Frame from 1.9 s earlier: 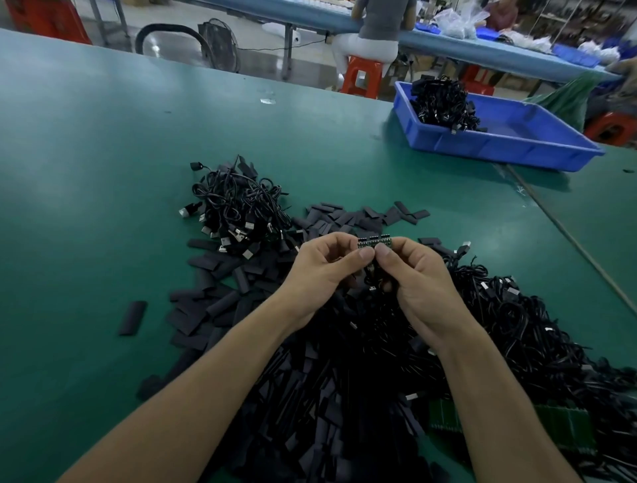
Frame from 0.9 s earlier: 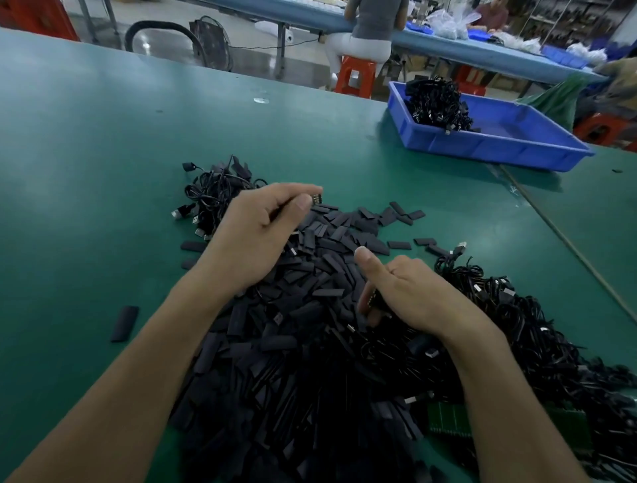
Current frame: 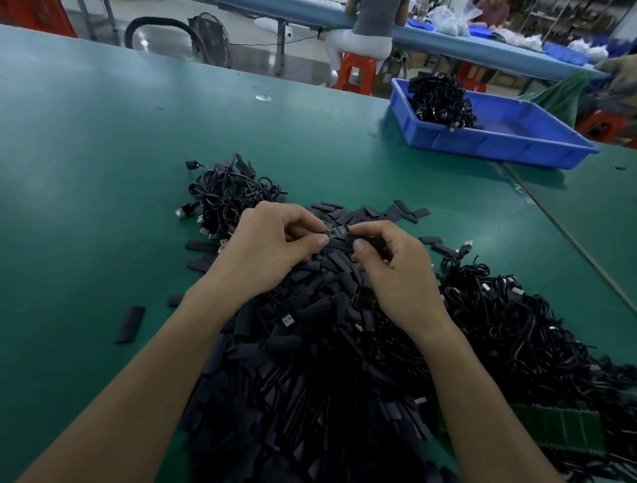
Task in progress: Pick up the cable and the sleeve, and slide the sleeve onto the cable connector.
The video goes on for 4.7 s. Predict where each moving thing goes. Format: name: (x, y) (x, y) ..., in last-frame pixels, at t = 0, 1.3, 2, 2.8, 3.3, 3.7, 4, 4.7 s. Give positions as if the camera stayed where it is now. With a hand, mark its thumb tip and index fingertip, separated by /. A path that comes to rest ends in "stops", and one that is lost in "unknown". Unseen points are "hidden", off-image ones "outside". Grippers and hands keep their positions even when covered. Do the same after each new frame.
black USB cable with small circuit board: (335, 231) (344, 241) (339, 246) (339, 250) (339, 255) (272, 317) (258, 317) (261, 320)
flat black sleeve: (366, 240) (376, 243) (365, 252) (368, 254) (364, 257) (367, 256) (366, 253) (365, 259)
left hand: (324, 238)/(323, 232) (330, 243)/(335, 239) (337, 251)/(334, 246) (333, 253)/(330, 260) (334, 257)/(329, 269) (335, 255)/(326, 269) (333, 251)/(323, 267) (337, 255)/(325, 269)
right hand: (356, 243)/(347, 229) (356, 243)/(360, 224) (349, 256)/(345, 237) (352, 252)/(347, 240) (348, 261)/(345, 240) (350, 256)/(354, 247) (351, 257)/(353, 239) (345, 261)/(349, 246)

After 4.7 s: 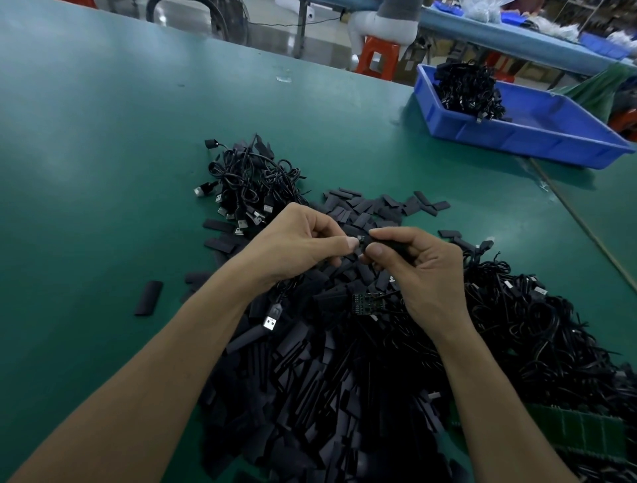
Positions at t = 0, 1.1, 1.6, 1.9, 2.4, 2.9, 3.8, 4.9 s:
black USB cable with small circuit board: (278, 302) (276, 302) (285, 305) (284, 309) (336, 186) (264, 176) hidden hidden
flat black sleeve: (388, 246) (383, 248) (376, 226) (376, 225) (349, 164) (270, 109) hidden hidden
black USB cable with small circuit board: (369, 300) (369, 300) (369, 300) (369, 300) (369, 300) (370, 290) (384, 224) (340, 154)
black USB cable with small circuit board: (369, 310) (369, 310) (369, 310) (369, 310) (369, 310) (368, 297) (398, 222) (398, 229)
left hand: (358, 241)/(346, 254) (356, 246)/(347, 260) (355, 242)/(355, 253) (360, 245)/(360, 257) (338, 190)/(340, 195) (270, 120)/(266, 129) (400, 238)/(377, 237) (327, 149)/(341, 165)
right hand: (367, 247)/(372, 232) (369, 246)/(369, 233) (381, 229)/(395, 213) (374, 232)/(391, 212) (359, 259)/(366, 229) (359, 299)/(358, 293) (392, 228)/(394, 229) (395, 227)/(399, 234)

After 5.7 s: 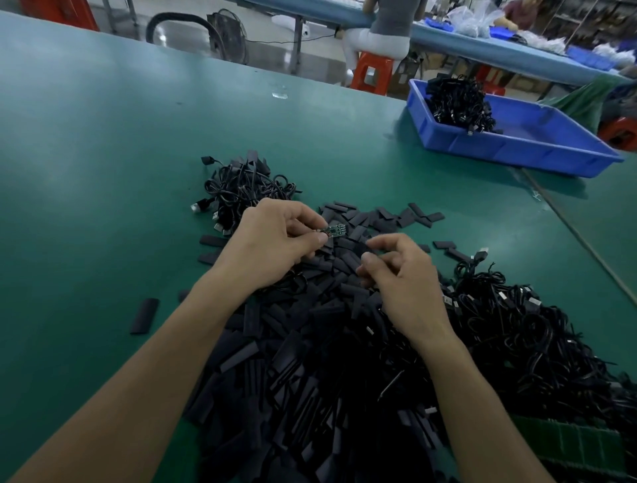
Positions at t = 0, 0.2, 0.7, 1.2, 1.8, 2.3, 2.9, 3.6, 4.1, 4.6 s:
black USB cable with small circuit board: (335, 230) (339, 234) (350, 240) (350, 242) (348, 250) (349, 251) (344, 253) (351, 250) (353, 248) (294, 225)
flat black sleeve: (366, 250) (371, 241) (385, 246) (382, 248) (377, 257) (381, 259) (375, 258) (368, 240) (369, 226) (305, 173)
left hand: (324, 235)/(324, 229) (330, 240)/(330, 230) (335, 244)/(340, 238) (337, 244)/(340, 243) (341, 257)/(342, 247) (340, 249)/(336, 261) (339, 252)/(334, 267) (347, 250)/(348, 264) (351, 242)/(355, 252) (297, 185)/(298, 203)
right hand: (364, 253)/(366, 245) (378, 242)/(370, 233) (373, 242)/(376, 232) (365, 248)/(366, 230) (358, 259)/(355, 239) (361, 256)/(360, 245) (355, 256)/(351, 242) (368, 238)/(386, 221) (362, 232)/(380, 205) (367, 294)/(364, 294)

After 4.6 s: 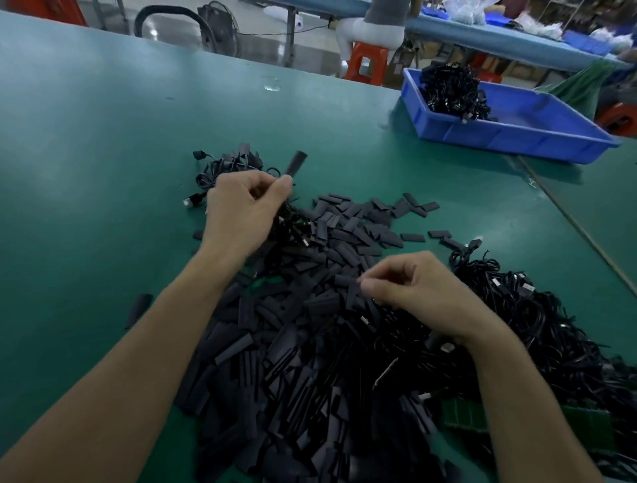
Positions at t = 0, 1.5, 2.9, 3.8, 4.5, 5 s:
black USB cable with small circuit board: hidden (359, 166) (337, 230) (341, 235) stops
left hand: (289, 176)/(289, 195) (331, 174)/(342, 207) (318, 229)/(326, 233) (319, 230)/(329, 236) stops
right hand: (361, 284)/(358, 284) (394, 195)/(386, 189) (357, 238)/(357, 220) (360, 240)/(360, 225) (358, 237)/(361, 217) (354, 241)/(358, 218)

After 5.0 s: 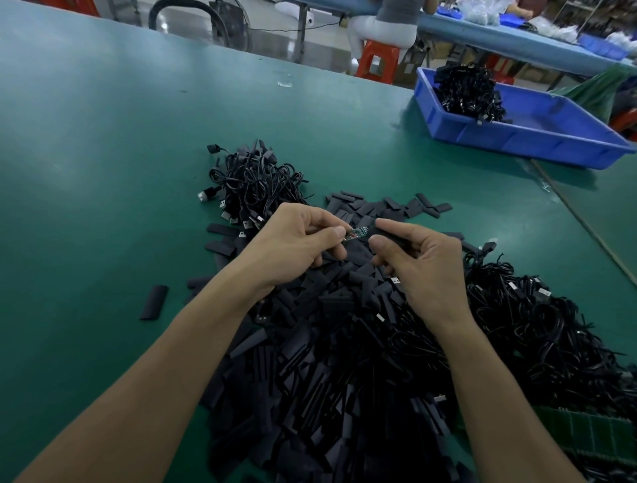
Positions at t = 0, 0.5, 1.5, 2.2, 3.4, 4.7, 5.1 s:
black USB cable with small circuit board: (356, 234) (355, 238) (355, 244) (357, 245) (355, 231) (279, 183) hidden
flat black sleeve: (389, 237) (387, 241) (385, 251) (386, 253) (371, 215) hidden hidden
circuit board strip with black cables: hidden hidden hidden hidden hidden (439, 295) (435, 279)
left hand: (338, 229)/(348, 234) (334, 232)/(348, 234) (345, 240)/(339, 245) (348, 250)/(349, 249) (358, 232)/(352, 226) (281, 160)/(273, 159) (370, 250)/(366, 257)
right hand: (370, 239)/(376, 217) (367, 244)/(372, 222) (363, 250)/(364, 232) (364, 253)/(361, 235) (363, 224)/(380, 198) (412, 319)/(415, 284) (424, 289)/(420, 274)

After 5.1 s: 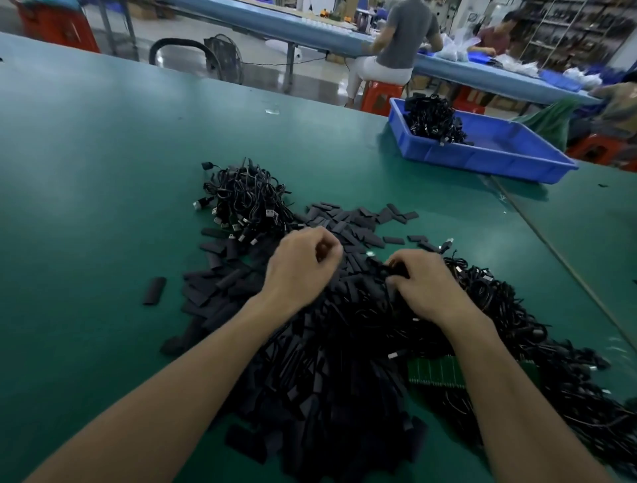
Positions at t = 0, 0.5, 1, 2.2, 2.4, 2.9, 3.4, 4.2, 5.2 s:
circuit board strip with black cables: (396, 271) (404, 203) (410, 236) (439, 179) (436, 165) (438, 171) (494, 157) (470, 160) (479, 159)
long green circuit panel with cables: (458, 372) (421, 299) (425, 301) (428, 259) (420, 249) (418, 257) (396, 236) (412, 244) (384, 280)
left hand: (339, 245)/(336, 252) (398, 306)/(402, 262) (394, 300)/(391, 268) (412, 278)/(394, 260) (403, 273)/(388, 270) (393, 272)/(390, 262) (371, 257)/(371, 259) (383, 262)/(383, 258) (364, 283)/(377, 273)
right hand: (387, 279)/(384, 268) (396, 209)/(404, 189) (391, 240)/(397, 242) (443, 179)/(439, 163) (443, 169)/(442, 151) (440, 174)/(443, 158) (485, 156)/(484, 160) (459, 167)/(469, 155) (471, 185)/(477, 162)

